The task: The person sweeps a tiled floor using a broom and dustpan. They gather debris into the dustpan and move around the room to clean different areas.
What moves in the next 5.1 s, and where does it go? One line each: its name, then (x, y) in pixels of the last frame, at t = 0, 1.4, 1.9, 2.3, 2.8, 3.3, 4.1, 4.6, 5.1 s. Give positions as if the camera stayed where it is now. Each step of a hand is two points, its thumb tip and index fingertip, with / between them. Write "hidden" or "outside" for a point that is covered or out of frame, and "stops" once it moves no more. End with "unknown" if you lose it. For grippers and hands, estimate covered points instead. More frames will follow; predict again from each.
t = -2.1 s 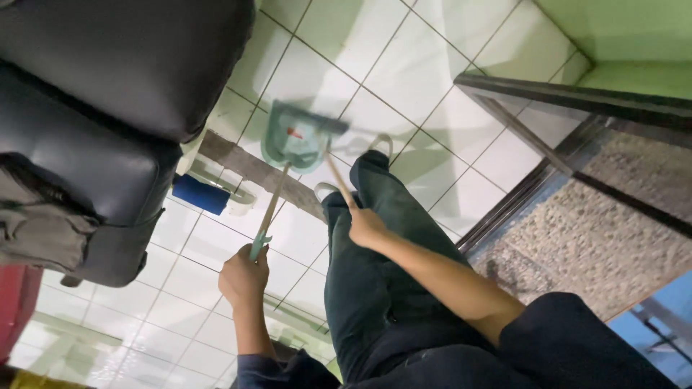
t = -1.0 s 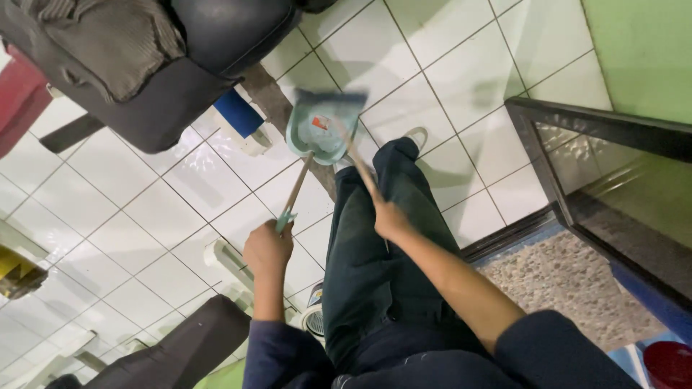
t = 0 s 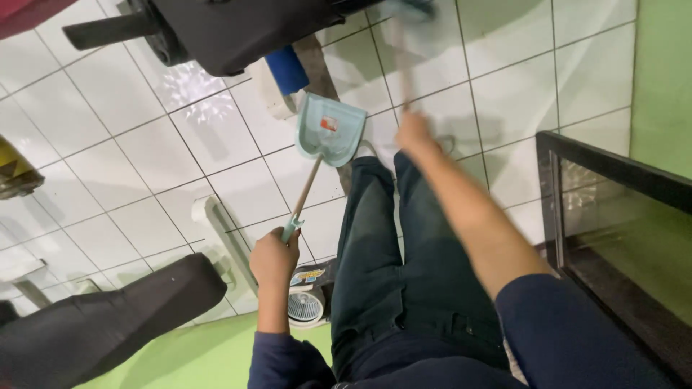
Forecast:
mint green long-handled dustpan: (327, 137) (314, 161) (312, 184) (303, 214) (296, 218) (302, 217) (353, 215) (359, 229) (344, 230)
mint green broom with wooden handle: (404, 59) (331, 175) (497, 155) (436, 75) (344, 202) (470, 193) (395, 289) (389, 298) (369, 273)
left hand: (299, 235)/(286, 235) (257, 243)/(243, 238) (276, 278)/(263, 274) (301, 312)/(291, 312) (292, 309)/(284, 309) (265, 313)/(253, 302) (207, 257)/(201, 236) (244, 245)/(231, 234) (229, 242)/(221, 227)
right hand: (409, 127)/(409, 123) (359, 218)/(360, 224) (518, 217)/(521, 198) (437, 127)/(441, 117) (394, 259)/(384, 238) (509, 289)/(510, 268) (362, 296)/(365, 298) (350, 345)/(355, 334) (314, 277)/(322, 280)

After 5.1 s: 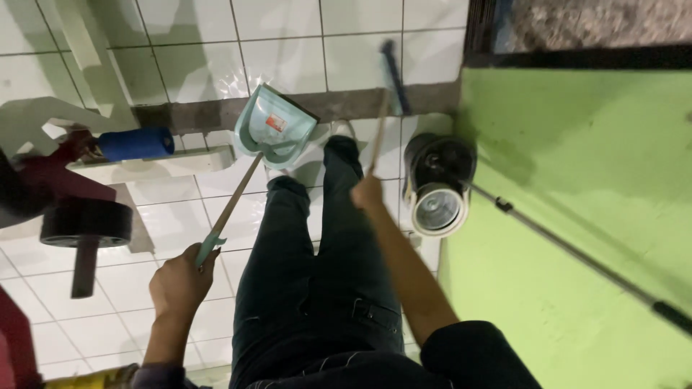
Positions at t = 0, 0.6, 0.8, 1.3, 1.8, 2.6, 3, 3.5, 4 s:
mint green long-handled dustpan: (270, 135) (242, 175) (236, 184) (231, 212) (233, 239) (230, 266) (247, 272) (269, 272) (260, 262)
mint green broom with wooden handle: (382, 122) (400, 117) (381, 106) (329, 196) (299, 121) (359, 224) (351, 217) (393, 224) (335, 247)
left hand: (215, 254)/(203, 255) (197, 289)/(184, 282) (201, 302)/(191, 305) (204, 337)/(201, 338) (217, 373)/(212, 372) (189, 375)/(180, 378) (190, 360)/(178, 355) (198, 360)/(188, 353) (192, 354)/(179, 350)
right hand: (361, 186)/(368, 179) (406, 190)/(409, 176) (380, 168)/(382, 165) (374, 242)/(367, 219) (329, 175)/(323, 152) (377, 301)/(384, 278) (329, 267)/(341, 247) (375, 272)/(385, 257) (335, 308)/(337, 305)

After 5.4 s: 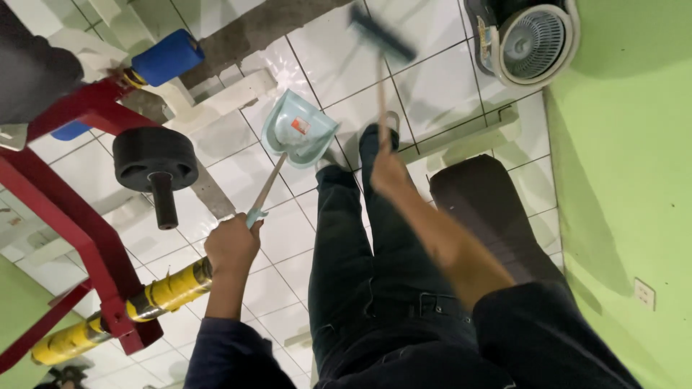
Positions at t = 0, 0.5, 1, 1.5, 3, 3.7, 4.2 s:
mint green long-handled dustpan: (295, 137) (283, 157) (276, 161) (273, 163) (256, 200) (275, 198) (372, 127)
mint green broom with wooden handle: (382, 92) (342, 152) (379, 143) (336, 161) (370, 122) (345, 199) (490, 149)
left hand: (259, 224)/(245, 227) (257, 233)/(243, 239) (253, 235)/(240, 239) (260, 243)/(253, 246) (239, 286)/(232, 293) (255, 282)/(245, 287) (309, 207)/(295, 209)
right hand: (381, 165)/(387, 146) (390, 227)/(385, 217) (364, 206)/(375, 183) (386, 230)/(384, 214) (371, 194)/(381, 165) (395, 252)/(391, 235) (476, 211)/(478, 197)

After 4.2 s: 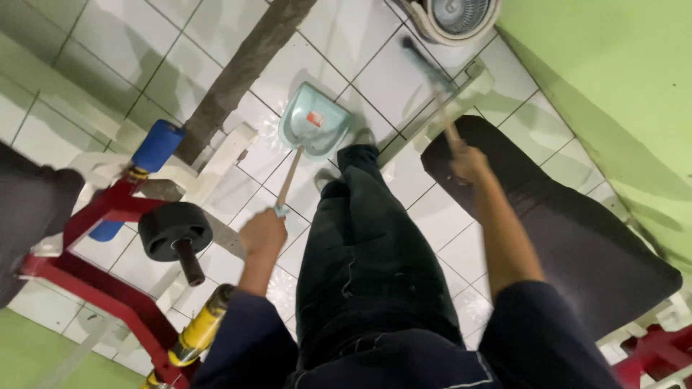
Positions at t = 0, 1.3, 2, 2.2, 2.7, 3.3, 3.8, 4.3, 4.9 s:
mint green long-handled dustpan: (310, 129) (344, 68) (329, 61) (335, 55) (352, 59) (357, 60) (356, 62) (354, 66) (462, 107)
mint green broom with wooden handle: (441, 105) (423, 135) (371, 137) (380, 163) (375, 130) (354, 117) (397, 135) (362, 109) (622, 208)
left hand: (281, 216)/(273, 223) (279, 102)/(267, 97) (258, 74)/(250, 65) (261, 67)/(253, 62) (278, 57)/(271, 58) (286, 57)/(278, 58) (284, 60)/(277, 57) (284, 48)/(275, 51) (372, 56)/(342, 38)
right hand: (452, 167)/(452, 153) (410, 186)/(418, 182) (332, 200)/(346, 193) (339, 181)/(345, 182) (344, 190)/(348, 189) (307, 154)/(327, 150) (362, 154)/(367, 155) (345, 167)/(348, 161) (545, 299)/(550, 279)

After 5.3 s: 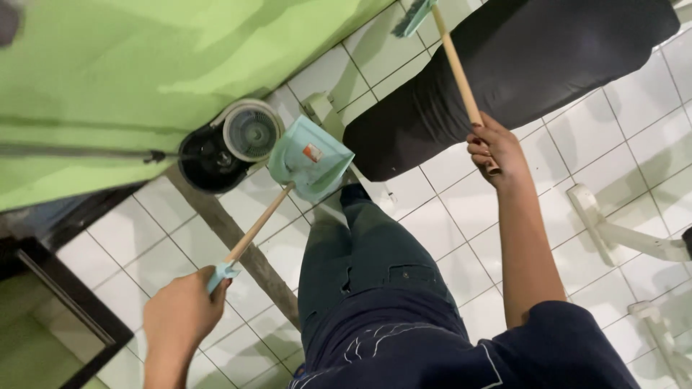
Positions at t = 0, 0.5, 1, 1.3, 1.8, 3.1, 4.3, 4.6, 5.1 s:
mint green long-handled dustpan: (305, 166) (321, 68) outside outside outside outside outside outside outside
mint green broom with wooden handle: (451, 54) (448, 29) outside outside outside (427, 22) (392, 43) (366, 21) (411, 35)
left hand: (224, 281)/(213, 293) (197, 167)/(184, 177) (274, 68)/(261, 70) (316, 59)/(303, 62) (338, 47)/(326, 49) (339, 31)/(339, 45) (332, 30)/(330, 36) (330, 22)/(329, 32) (329, 6)/(329, 20)
right hand: (473, 129)/(470, 115) (458, 102)/(454, 93) (457, 50)/(467, 42) (467, 18)/(477, 19) (464, 3)/outside (403, 75)/(406, 77) (362, 55)/(363, 61) (363, 66)/(369, 62) (369, 77)/(381, 79)

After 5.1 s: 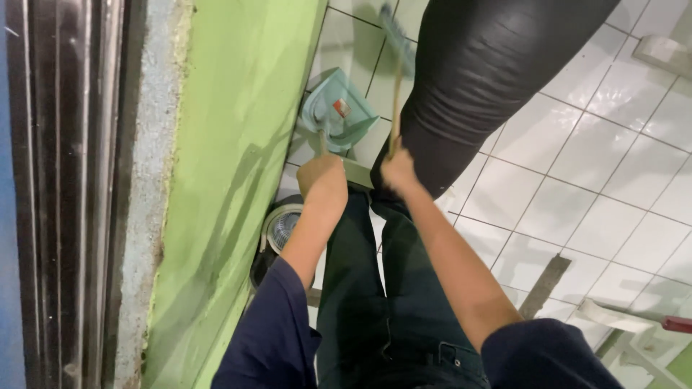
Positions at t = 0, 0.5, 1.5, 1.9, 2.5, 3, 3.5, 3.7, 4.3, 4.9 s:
mint green long-handled dustpan: (334, 119) (330, 128) (342, 209) (363, 227) (371, 277) (352, 372) (368, 377) (383, 382) (403, 373) (387, 385)
mint green broom with wooden handle: (397, 86) (401, 126) (380, 91) (346, 186) (332, 231) (335, 269) (363, 262) (384, 279) (378, 267) (392, 316)
left hand: (327, 181)/(334, 187) (317, 181)/(318, 188) outside outside outside outside outside outside outside outside
right hand: (385, 161)/(395, 147) (446, 197)/(443, 174) (407, 152)/(406, 136) (397, 220)/(393, 207) (386, 241)/(374, 229) (405, 276)/(370, 261) (431, 287)/(428, 278) (448, 289)/(421, 279) (444, 260)/(425, 247) (446, 335)/(437, 316)

